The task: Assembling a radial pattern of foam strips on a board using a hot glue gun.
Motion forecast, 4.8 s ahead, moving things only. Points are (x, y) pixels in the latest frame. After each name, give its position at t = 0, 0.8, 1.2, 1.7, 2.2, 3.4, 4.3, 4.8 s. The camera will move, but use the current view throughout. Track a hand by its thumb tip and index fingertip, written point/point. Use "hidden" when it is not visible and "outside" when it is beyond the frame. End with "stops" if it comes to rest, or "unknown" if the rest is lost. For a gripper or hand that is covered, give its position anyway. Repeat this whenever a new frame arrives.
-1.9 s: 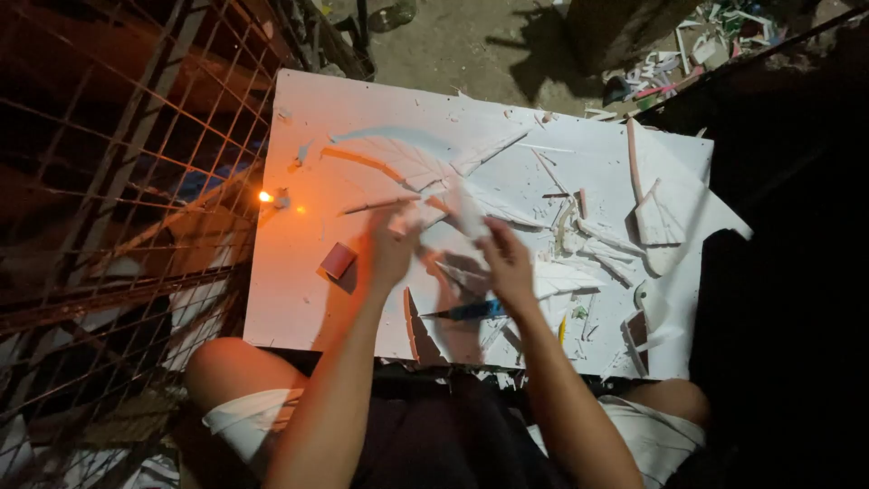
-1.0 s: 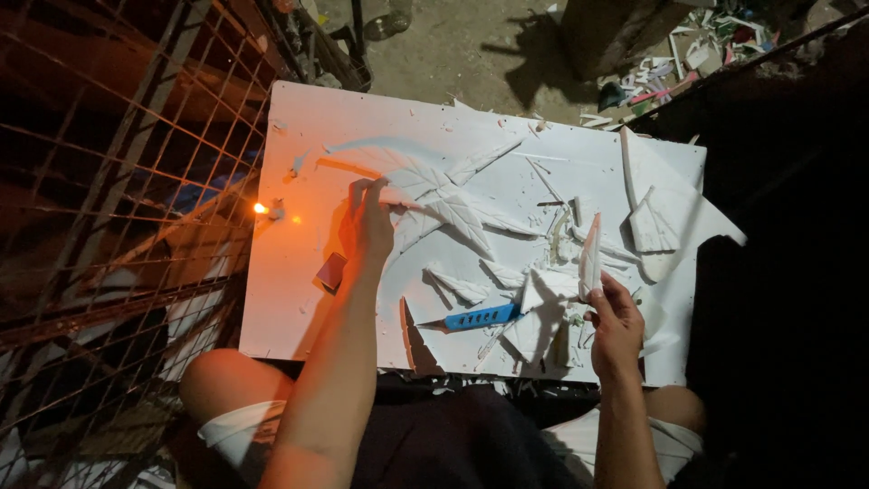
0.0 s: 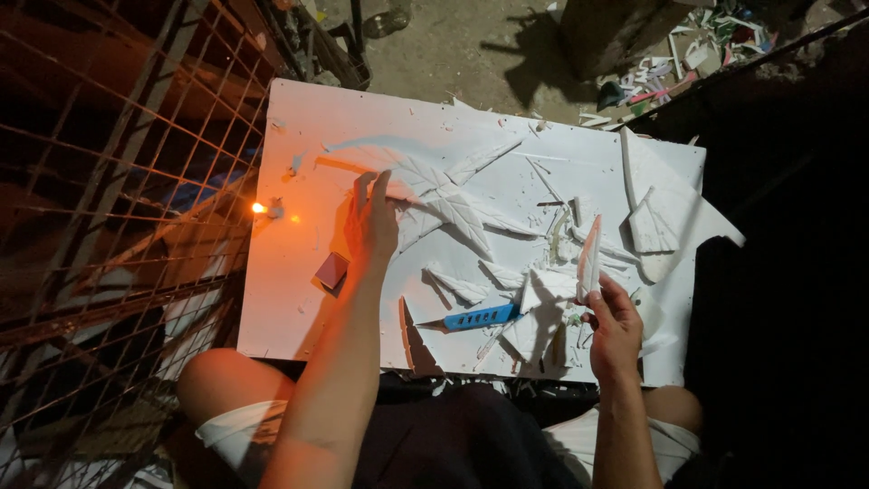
narrow white foam leaf: (589, 258) (571, 241) (520, 217) (511, 184) (453, 149) (435, 158) stops
left hand: (387, 203)/(386, 175) (394, 205)/(387, 177) (423, 227)/(419, 203) (448, 234)/(438, 204) (452, 238)/(438, 211) (455, 240)/(442, 206) (460, 232)/(440, 204) (458, 234)/(443, 204)
right hand: (594, 295)/(599, 276) (557, 277)/(571, 254) (516, 255)/(515, 234) (499, 196)/(503, 202) (448, 169)/(457, 155) (493, 167)/(497, 152) (552, 278)/(553, 266) (562, 287)/(562, 276)

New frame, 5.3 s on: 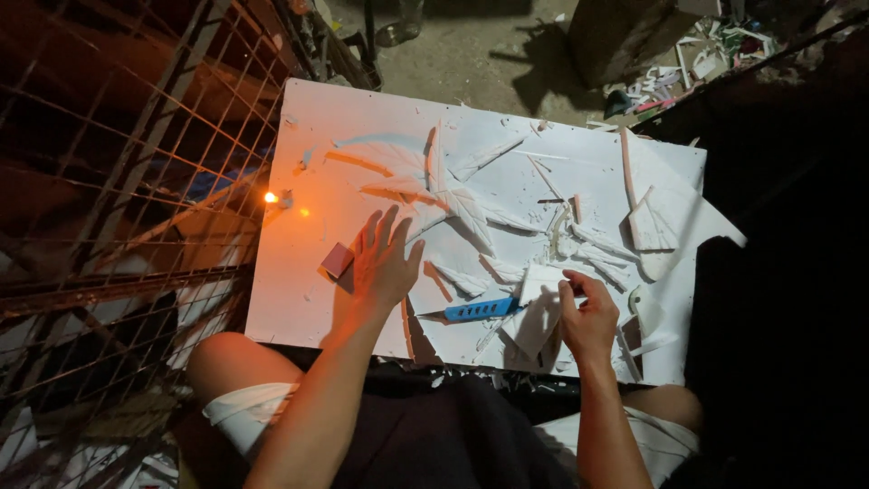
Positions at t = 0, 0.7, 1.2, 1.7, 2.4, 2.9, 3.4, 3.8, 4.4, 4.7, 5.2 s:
short translucent glue stick: hidden hidden hidden hidden hidden hidden (616, 314) (517, 277) (286, 210) stops
left hand: (424, 243)/(408, 223) (361, 281)/(357, 291) (363, 282)/(353, 275) (383, 262)/(383, 268) (399, 288)/(397, 288) (434, 259)/(431, 259) (471, 280)/(469, 274) (465, 277)/(465, 275) (378, 301)/(379, 312) (379, 322)/(378, 322) (384, 315)/(381, 320)
right hand: (564, 283)/(566, 273) outside unknown

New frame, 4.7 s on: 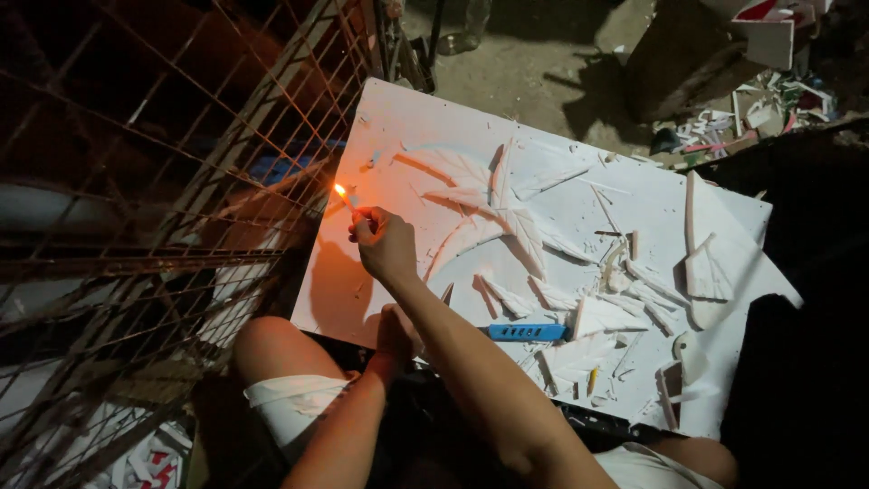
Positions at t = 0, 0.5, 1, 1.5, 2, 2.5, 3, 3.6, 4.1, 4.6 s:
broad veined white foam leaf: (525, 240) (525, 240) (525, 240) (525, 240) (525, 240) (532, 236) (541, 235) (496, 212) (494, 220) (524, 243)
short translucent glue stick: (350, 204) (351, 203) (352, 203) (466, 215) (575, 227) (560, 226) (577, 231) (541, 233) (530, 235) (543, 247)
left hand: (413, 328)/(413, 328) (420, 322)/(417, 328) (418, 329)/(415, 332) (441, 277)/(444, 296) (515, 235)/(521, 218) (510, 232)/(521, 225) (524, 225)/(539, 229) (514, 228)/(508, 234) (512, 234)/(499, 238) (519, 243)/(517, 236)
right hand: (354, 216)/(351, 220) (355, 214)/(352, 215) (355, 216)/(360, 208) (480, 218)/(477, 211) (580, 239)/(588, 233) (564, 237)/(570, 230) (577, 239)/(588, 240) (546, 245)/(553, 234) (534, 236)/(530, 247) (600, 245)/(580, 268)

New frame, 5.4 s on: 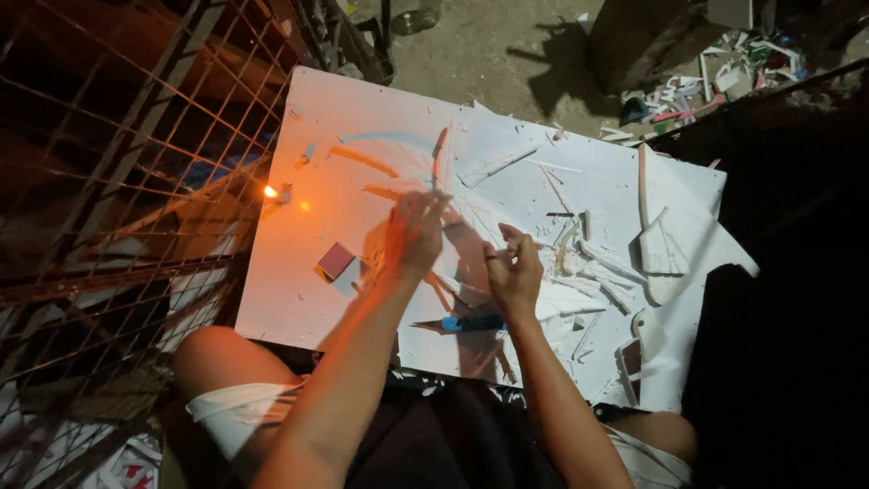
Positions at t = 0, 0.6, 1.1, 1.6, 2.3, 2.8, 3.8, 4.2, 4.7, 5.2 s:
broad veined white foam leaf: (471, 215) (472, 214) (469, 211) (462, 203) (461, 206) (453, 208) hidden hidden hidden hidden
short translucent glue stick: (509, 251) (496, 243) (488, 238) (478, 209) (479, 207) (477, 208) (468, 205) stops
left hand: (440, 210)/(449, 204) (428, 203)/(443, 192) (454, 190)/(445, 184) (453, 191)/(447, 187) (452, 194)/(446, 186) (419, 200)/(423, 191) (428, 205)/(428, 194) (428, 208)/(432, 190) (438, 226)/(443, 198) (436, 227)/(441, 201)
right hand: (485, 242)/(510, 255) (480, 236)/(498, 246) (474, 235)/(491, 234) (465, 221)/(479, 222) (468, 221)/(483, 218) (470, 218)/(481, 212) (469, 239)/(472, 225) (472, 231)/(473, 222) (475, 238)/(479, 224) (477, 235)/(480, 224)

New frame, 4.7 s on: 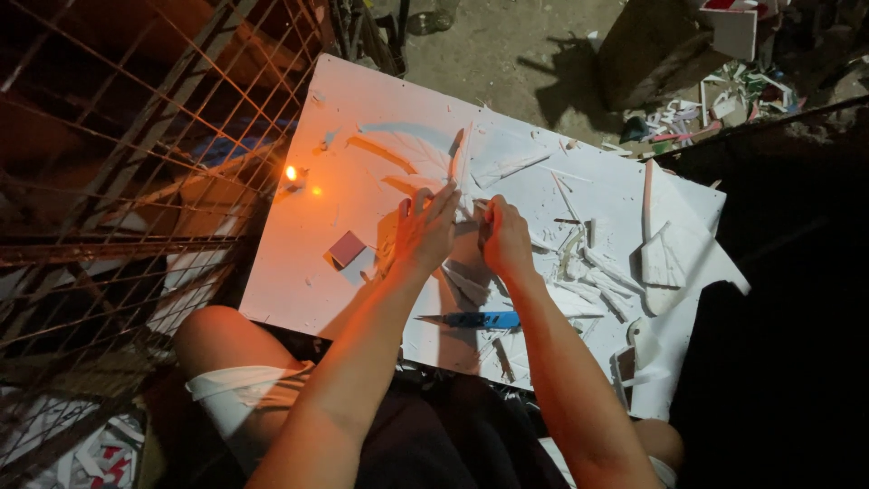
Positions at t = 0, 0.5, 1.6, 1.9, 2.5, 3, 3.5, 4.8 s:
left hand: (448, 221)/(456, 194) (447, 222)/(455, 196) (447, 220)/(458, 195) (448, 218)/(458, 197) (464, 194)/(463, 186) (476, 189)/(473, 184) (472, 190)/(466, 187) (459, 182)/(463, 174)
right hand: (484, 236)/(490, 222) (487, 233)/(491, 221) (491, 225)/(493, 222) (489, 224)/(492, 221) (491, 240)/(492, 226) (491, 231)/(492, 223) (496, 213)/(501, 209) (507, 175)/(509, 163)

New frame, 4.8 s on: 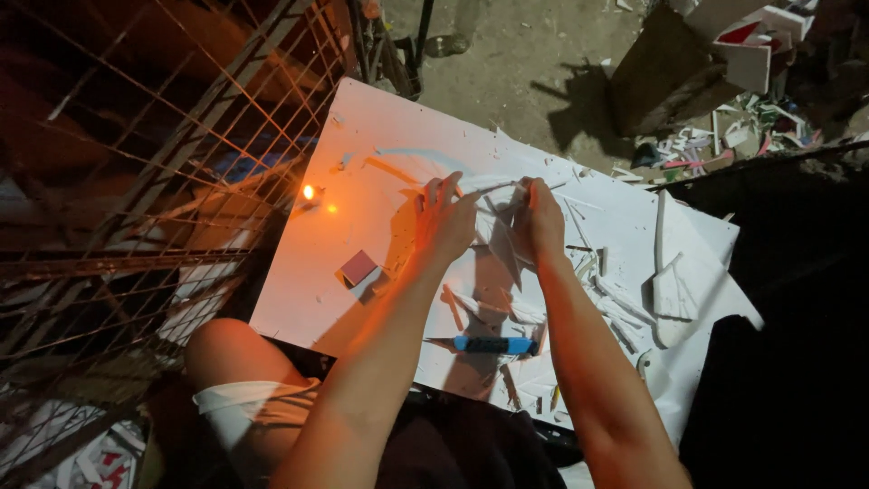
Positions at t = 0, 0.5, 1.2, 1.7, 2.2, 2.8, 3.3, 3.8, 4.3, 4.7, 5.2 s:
narrow white foam leaf: hidden hidden hidden (437, 226) (442, 265) (446, 272) (446, 273) (430, 252) (453, 258) stops
short translucent glue stick: hidden hidden hidden hidden (323, 207) (319, 205) (319, 203) (409, 203) (481, 253) (483, 257) (476, 265)
left hand: (473, 207)/(477, 200) (468, 216)/(470, 202) (460, 216)/(458, 200) (437, 223)/(440, 219) (397, 260)/(406, 261) (353, 282)/(359, 278) (403, 264)/(406, 254) (435, 265)/(433, 262) (455, 271)/(458, 264) (457, 278)/(461, 274) (465, 279)/(466, 273)
right hand: (521, 203)/(524, 191) (519, 203)/(520, 189) (515, 202)/(522, 192) (459, 219)/(469, 218) (330, 217)/(334, 222) (325, 213)/(331, 223) (326, 206)/(329, 221) (423, 219)/(416, 204) (498, 260)/(495, 251) (499, 262)/(495, 261) (491, 271)/(486, 270)

